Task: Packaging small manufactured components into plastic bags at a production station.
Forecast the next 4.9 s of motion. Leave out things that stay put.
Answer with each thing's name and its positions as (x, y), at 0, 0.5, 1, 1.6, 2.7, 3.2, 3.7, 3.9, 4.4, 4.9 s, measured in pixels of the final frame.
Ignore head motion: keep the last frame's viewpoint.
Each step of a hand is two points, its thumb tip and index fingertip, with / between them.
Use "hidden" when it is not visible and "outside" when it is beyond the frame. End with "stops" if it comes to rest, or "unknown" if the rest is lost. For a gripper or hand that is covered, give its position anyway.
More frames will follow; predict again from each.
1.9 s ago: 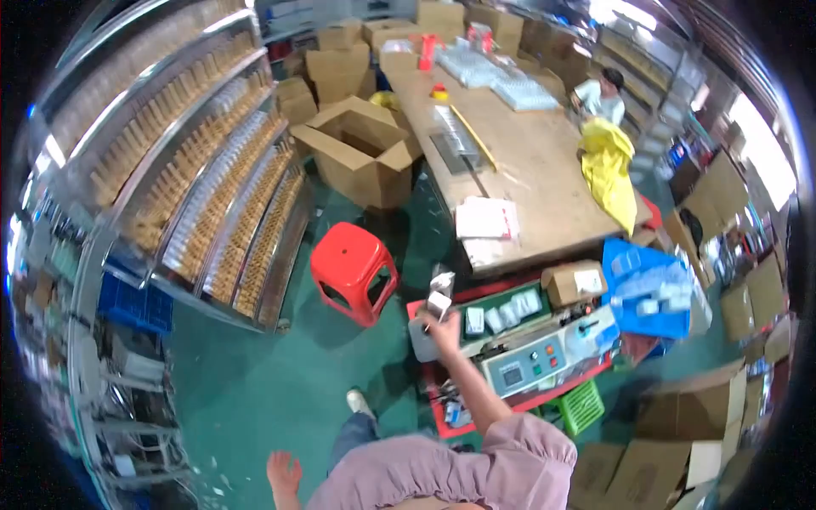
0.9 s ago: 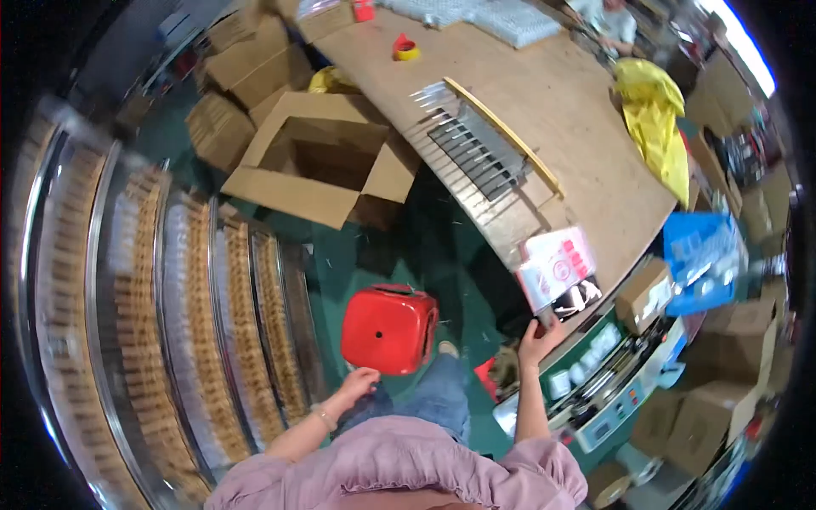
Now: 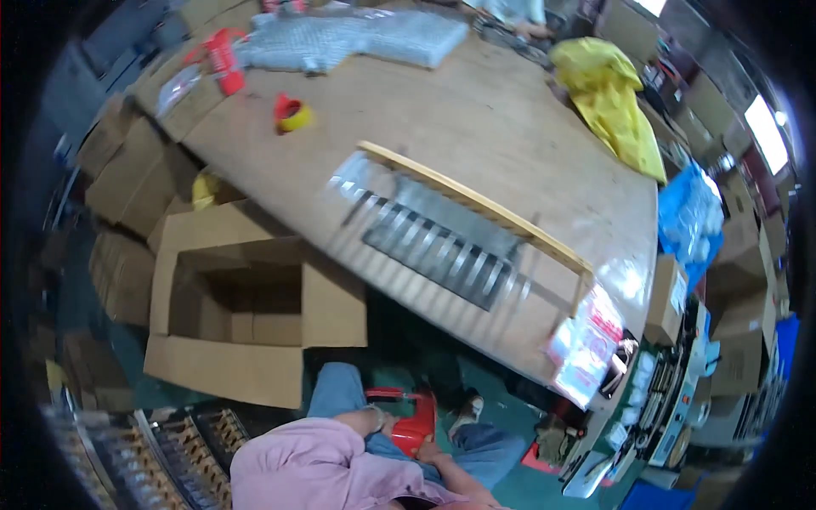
red plastic stool: (405, 427) (410, 417) (396, 411) (392, 385) stops
large open cardboard box: (242, 296) (247, 293) (221, 272) (225, 265) stops
stack of clear zip bags: (589, 344) (589, 344) (589, 344) (597, 356) (440, 290) (454, 305) (451, 308) (451, 308) (454, 315) (448, 307)
clear wrapper with red print: (592, 344) (592, 344) (592, 344) (598, 354) (445, 293) (460, 308) (456, 309) (456, 310) (460, 317) (452, 305)
left hand: (393, 446)/(398, 422) (303, 353)/(333, 330) (271, 315)/(287, 301) (413, 364)/(422, 350) (451, 340)/(457, 331) (458, 312)/(459, 314) (476, 352)/(478, 347) (469, 329)/(479, 321) (465, 311)/(484, 297) (435, 284)/(440, 267)
right hand: (410, 450)/(429, 437) (402, 421)/(408, 403) (366, 409)/(376, 412) (552, 391)/(558, 391) (462, 340)/(457, 342) (484, 347)/(476, 352) (478, 348)/(486, 347) (479, 347)/(494, 346) (462, 343)/(479, 347) (477, 332)/(491, 329)

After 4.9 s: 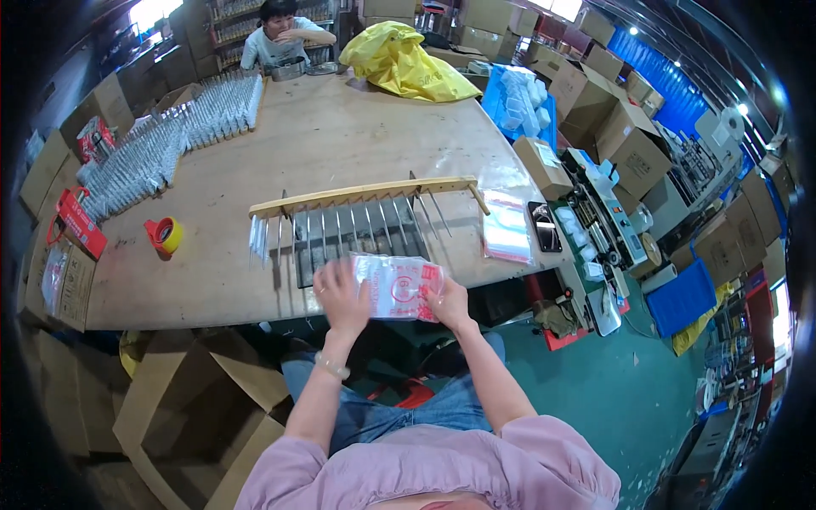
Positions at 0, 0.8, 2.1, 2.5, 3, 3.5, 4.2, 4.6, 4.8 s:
stack of clear zip bags: (389, 288) (281, 287) (262, 280) (251, 281) stops
clear wrapper with red print: (389, 288) (225, 313) hidden hidden hidden hidden hidden hidden hidden
single clear zip bag: hidden hidden hidden (325, 295) (360, 318) (370, 325) (370, 332) (360, 326) (327, 328)
left hand: (365, 281)/(359, 266) (173, 344)/(173, 341) (149, 354)/(150, 350) (278, 320)/(277, 316) (354, 320)/(353, 312) (371, 335)/(368, 328) (366, 327)/(368, 324) (347, 319)/(350, 320) (304, 327)/(303, 326)
right hand: (424, 288)/(431, 278) (303, 282)/(304, 281) (312, 277)/(329, 270) (339, 278)/(345, 277) (368, 316)/(365, 317) (367, 325)/(367, 325) (366, 324)/(368, 326) (364, 316)/(364, 309) (351, 318)/(343, 297)

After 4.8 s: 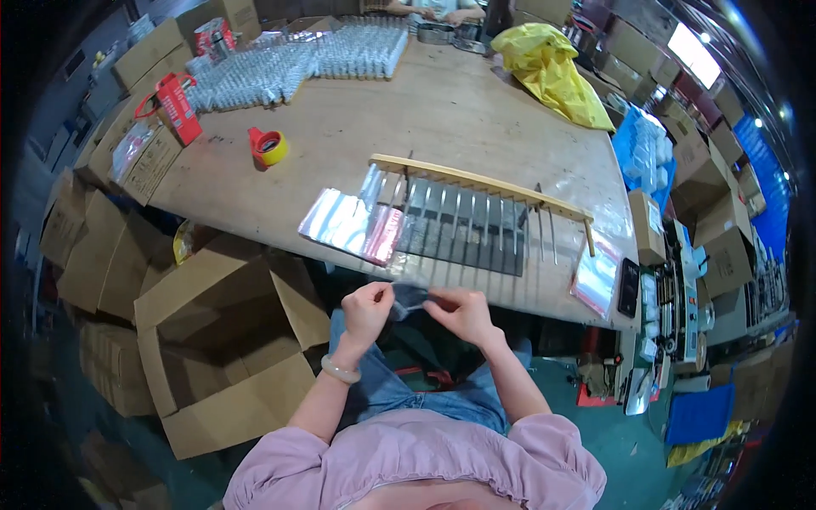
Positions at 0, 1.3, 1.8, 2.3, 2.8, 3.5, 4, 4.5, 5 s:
single clear zip bag: (408, 300) (348, 276) (347, 259) (279, 170) (302, 184) stops
wooden strip with metal pins: (485, 182) (485, 182) (485, 182) (472, 184) (403, 205) outside outside hidden hidden
handful of small white components: (370, 185) (348, 269) (344, 265) (280, 176) (302, 184) stops
left hand: (385, 289)/(385, 288) (326, 269)/(328, 264) (326, 249)/(328, 246) (267, 160)/(267, 156) (379, 268)/(353, 239) outside unknown
right hand: (432, 300)/(434, 277) (366, 280)/(374, 272) (368, 257)/(367, 244) (558, 220)/(566, 210) (529, 214)/(534, 222) (513, 412)/(457, 430) outside outside unknown

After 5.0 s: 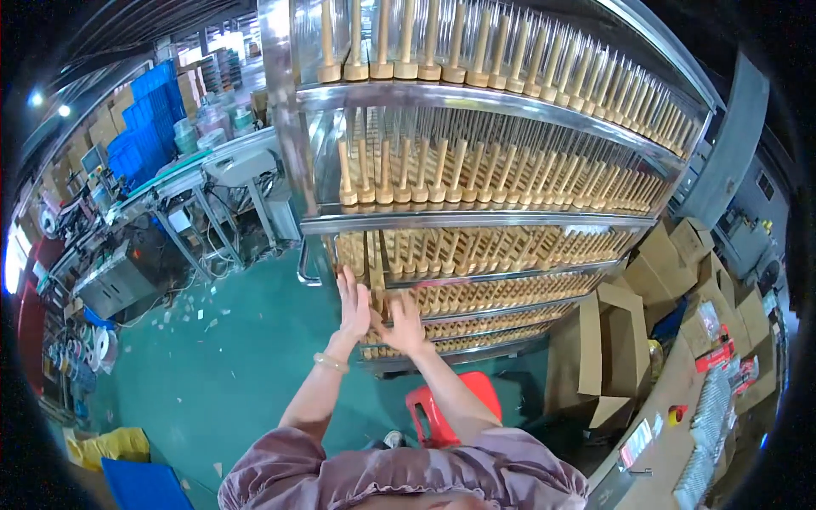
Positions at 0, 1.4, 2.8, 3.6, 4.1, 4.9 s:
red plastic stool: (456, 405) (456, 405) (456, 405) (456, 447) (515, 413) (515, 413)
left hand: (361, 285)/(345, 267) (454, 294)/(475, 270) (484, 379)/(487, 369) (437, 442)/(425, 430) (465, 429)/(464, 418) (511, 411)/(511, 405)
right hand: (370, 309)/(390, 284) (522, 247)/(548, 252) (533, 387)/(532, 385) (449, 475)/(461, 466) (487, 418)/(490, 418) (512, 408)/(513, 404)

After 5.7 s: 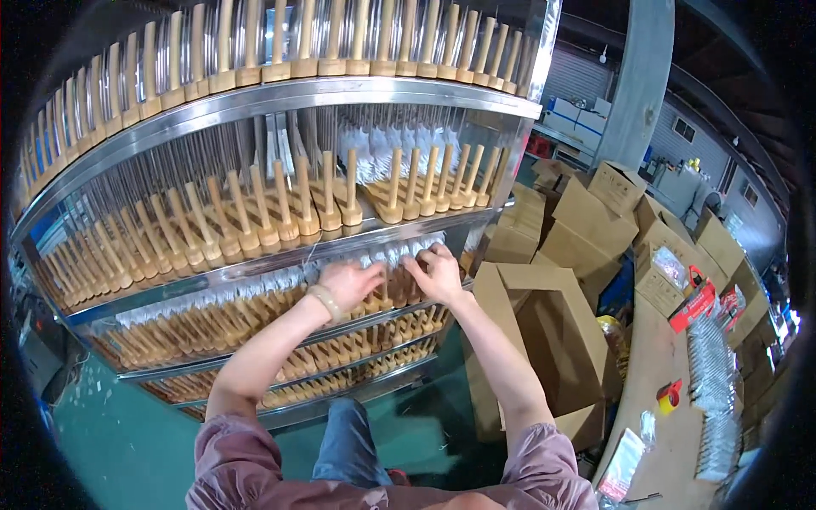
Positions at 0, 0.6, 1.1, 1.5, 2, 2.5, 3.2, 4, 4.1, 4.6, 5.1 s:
batch of wooden pin strips with white components: (398, 270) (402, 283) (431, 301) (410, 305) (418, 314) (417, 319) (420, 349) (580, 492) outside hidden hidden
left hand: (384, 285)/(381, 263) (421, 330)/(411, 317) (328, 328)/(354, 325) (336, 315)/(366, 309) (324, 322)/(344, 311) (332, 318)/(361, 307) (337, 355)/(370, 341) (546, 463)/(568, 481) (603, 470)/(617, 489) (681, 487)/(680, 504) (662, 509)/outside
right hand: (405, 264)/(417, 261) (430, 315)/(445, 308) (493, 293)/(483, 288) (468, 295)/(451, 288) (475, 309)/(453, 302) (447, 312)/(434, 303) unknown

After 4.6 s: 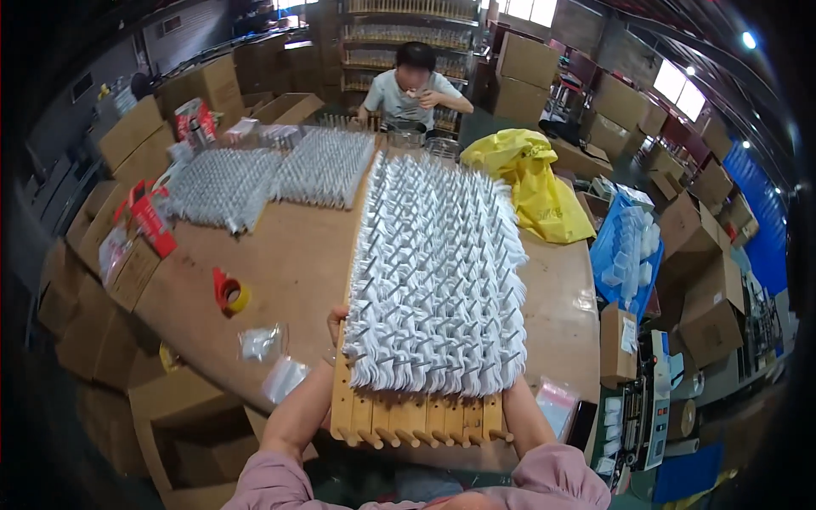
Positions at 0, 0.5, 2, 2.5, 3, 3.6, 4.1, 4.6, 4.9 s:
batch of wooden pin strips with white components: (436, 283) (432, 257) (414, 426) stops
left hand: (346, 309)/(375, 295) (380, 267)/(397, 267) outside unknown

